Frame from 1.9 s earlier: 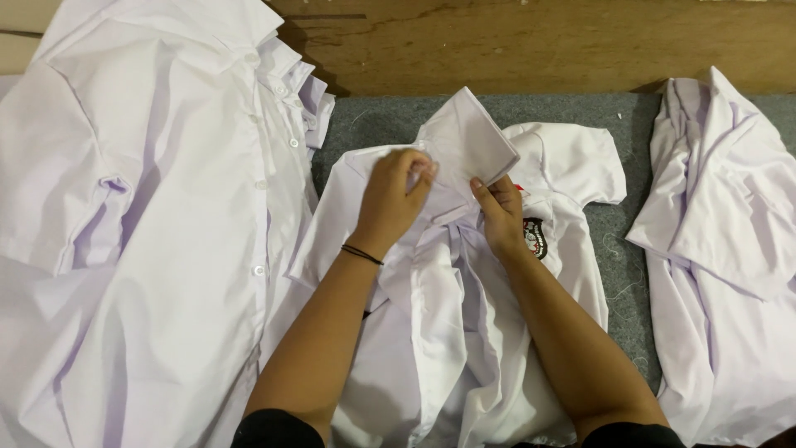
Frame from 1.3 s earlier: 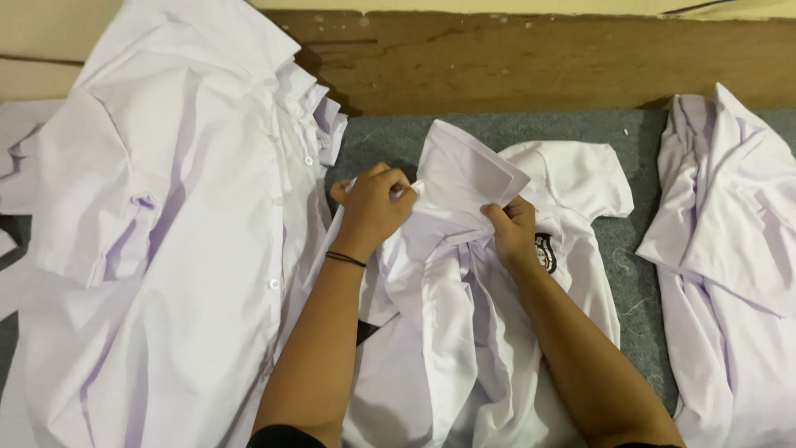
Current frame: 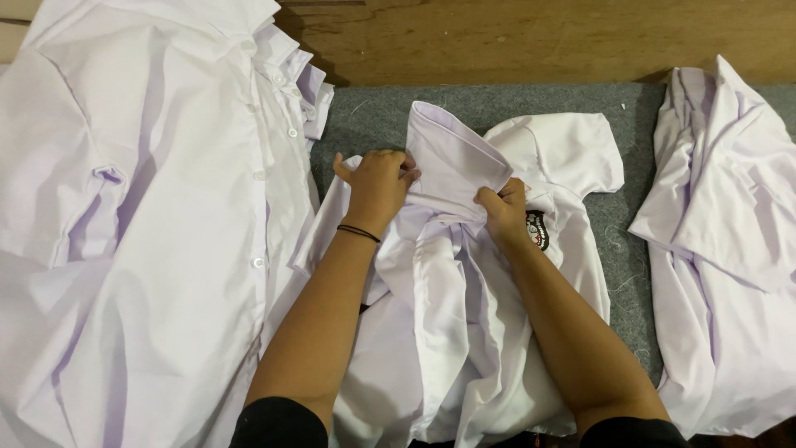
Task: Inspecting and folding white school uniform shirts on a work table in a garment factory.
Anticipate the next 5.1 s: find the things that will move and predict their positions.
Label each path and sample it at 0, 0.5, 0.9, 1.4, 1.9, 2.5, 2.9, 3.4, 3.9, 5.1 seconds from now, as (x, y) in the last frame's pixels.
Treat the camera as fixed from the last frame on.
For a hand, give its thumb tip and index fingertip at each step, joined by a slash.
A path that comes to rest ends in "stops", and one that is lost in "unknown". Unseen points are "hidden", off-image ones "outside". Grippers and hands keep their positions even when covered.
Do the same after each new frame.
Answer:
left hand: (417, 176)/(416, 169) (417, 167)/(413, 173) (374, 149)/(370, 130) (473, 204)/(463, 173) (472, 182)/(459, 166) (457, 183)/(454, 163) (455, 186)/(466, 169) (451, 182)/(460, 168) (466, 185)/(453, 158) (457, 178)/(450, 157)
right hand: (480, 202)/(479, 197) (481, 200)/(477, 191) (477, 191)/(473, 183) (481, 168)/(472, 171) (479, 171)/(472, 169) (481, 173)/(476, 176) (470, 178)/(470, 181) (459, 182)/(461, 178) (463, 177)/(462, 170) (468, 182)/(467, 168)

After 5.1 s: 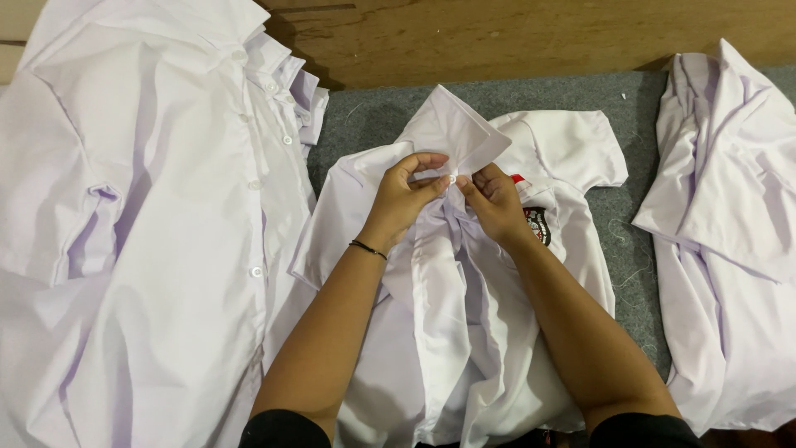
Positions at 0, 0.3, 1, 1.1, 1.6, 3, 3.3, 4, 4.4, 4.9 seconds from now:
right hand: (465, 182)/(464, 168) (464, 184)/(463, 162) (467, 179)/(465, 172) (467, 179)/(465, 173) (473, 177)/(471, 184) (465, 176)/(476, 180) (457, 176)/(469, 182) (469, 171)/(478, 176) (463, 178)/(470, 178) (462, 176)/(465, 174)

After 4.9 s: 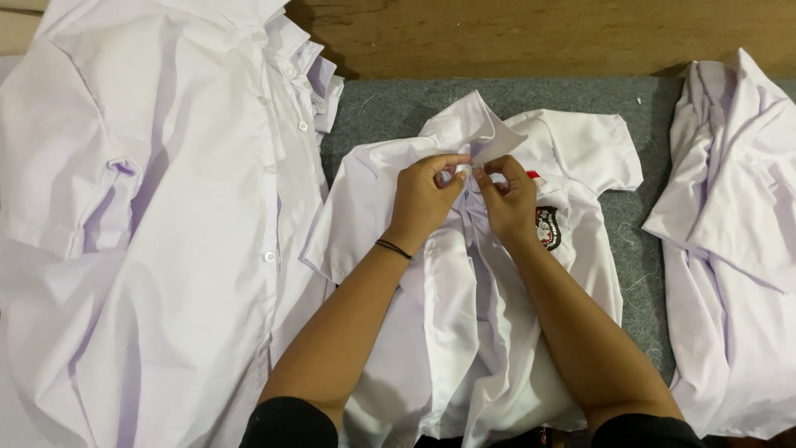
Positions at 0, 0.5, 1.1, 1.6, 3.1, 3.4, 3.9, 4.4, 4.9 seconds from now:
left hand: (461, 176)/(469, 158) (461, 177)/(467, 160) (461, 179)/(451, 171) (463, 185)/(462, 173) (448, 186)/(441, 183) (447, 184)/(445, 183) (443, 179)/(455, 179) stops
right hand: (478, 171)/(481, 169) (477, 170)/(480, 172) (467, 180)/(476, 173) (468, 182)/(476, 163) (458, 185)/(457, 180) (460, 181)/(460, 179) (474, 176)/(467, 175) (478, 176)/(465, 178) (468, 178)/(471, 171)

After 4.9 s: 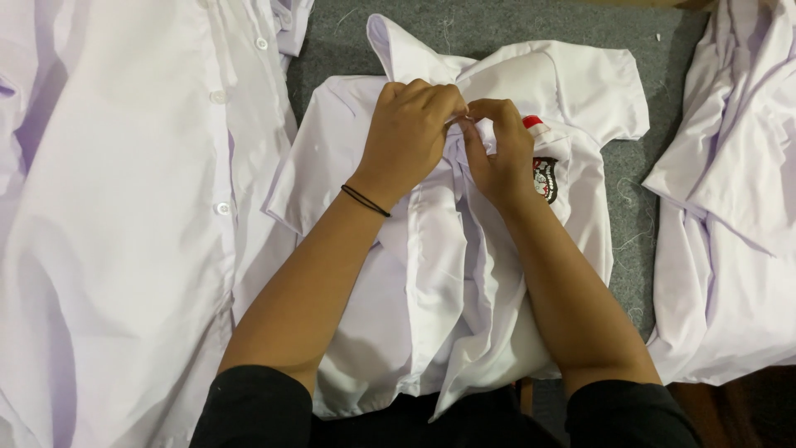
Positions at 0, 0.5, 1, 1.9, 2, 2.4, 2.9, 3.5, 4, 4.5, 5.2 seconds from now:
left hand: (431, 118)/(453, 118) (435, 121)/(457, 116) (448, 120)/(454, 107) (452, 103)/(449, 119) (444, 102)/(447, 122) (449, 91)/(455, 113) (485, 150)/(459, 117) (436, 146)/(448, 113) (445, 133)/(461, 125) (469, 128)/(473, 122) (469, 134)/(474, 116)
right hand: (465, 121)/(470, 113) (460, 121)/(466, 114) (466, 121)/(465, 111) (461, 121)/(458, 107) (465, 122)/(459, 107) (461, 120)/(463, 103) (517, 60)/(518, 54) (477, 106)/(517, 83) (490, 140)/(495, 124) (478, 134)/(484, 127) (472, 148)/(483, 146)

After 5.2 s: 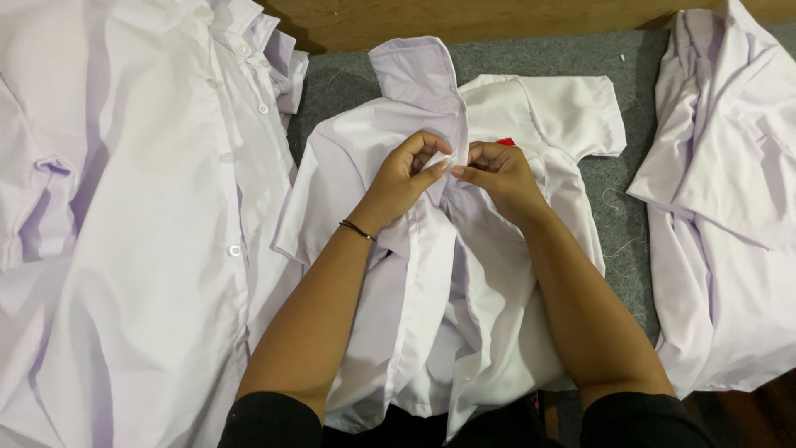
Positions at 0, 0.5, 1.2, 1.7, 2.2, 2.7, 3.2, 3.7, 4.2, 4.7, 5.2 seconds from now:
left hand: (445, 163)/(448, 147) (445, 163)/(447, 153) (445, 156)/(445, 151) (446, 155)/(443, 153) (447, 156)/(448, 152) (443, 158)/(451, 154) (444, 157)/(455, 135) (443, 159)/(448, 149) (440, 162)/(448, 162) (446, 155)/(450, 164) (430, 144)/(430, 147)
right hand: (451, 175)/(461, 172) (449, 180)/(453, 174) (459, 164)/(463, 165) (457, 161)/(462, 160) (448, 169)/(456, 156) (453, 167)/(463, 156) (458, 167)/(469, 158) (450, 164)/(458, 161) (459, 165)/(462, 159) (462, 159)/(461, 158) (458, 157)/(459, 152)

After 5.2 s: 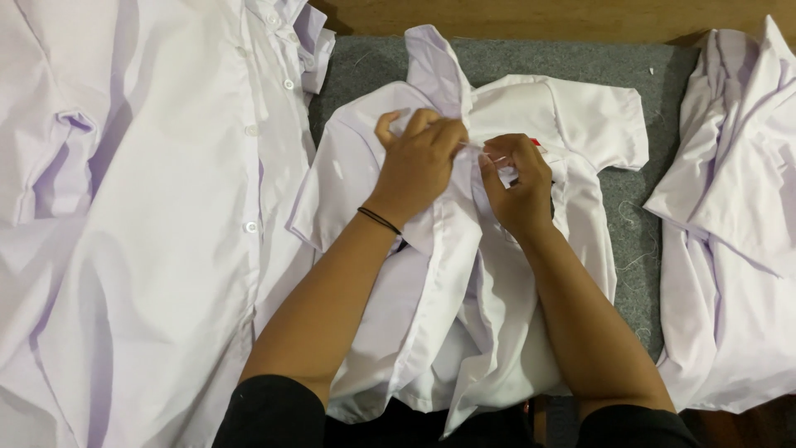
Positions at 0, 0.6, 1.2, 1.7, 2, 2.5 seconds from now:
white uniform shirt with crest and red flag patch: (464, 233) (468, 236) (470, 232) (453, 232) (437, 239) (438, 252)
left hand: (458, 139)/(458, 142) (433, 105)/(434, 65) (405, 37)/(424, 32) outside (370, 50)/outside (400, 228)/(394, 199)
right hand: (486, 155)/(488, 150) (464, 167)/(482, 160) (485, 174)/(496, 182) (436, 214)/(463, 171) (453, 205)/(438, 186) (442, 235)/(445, 204)

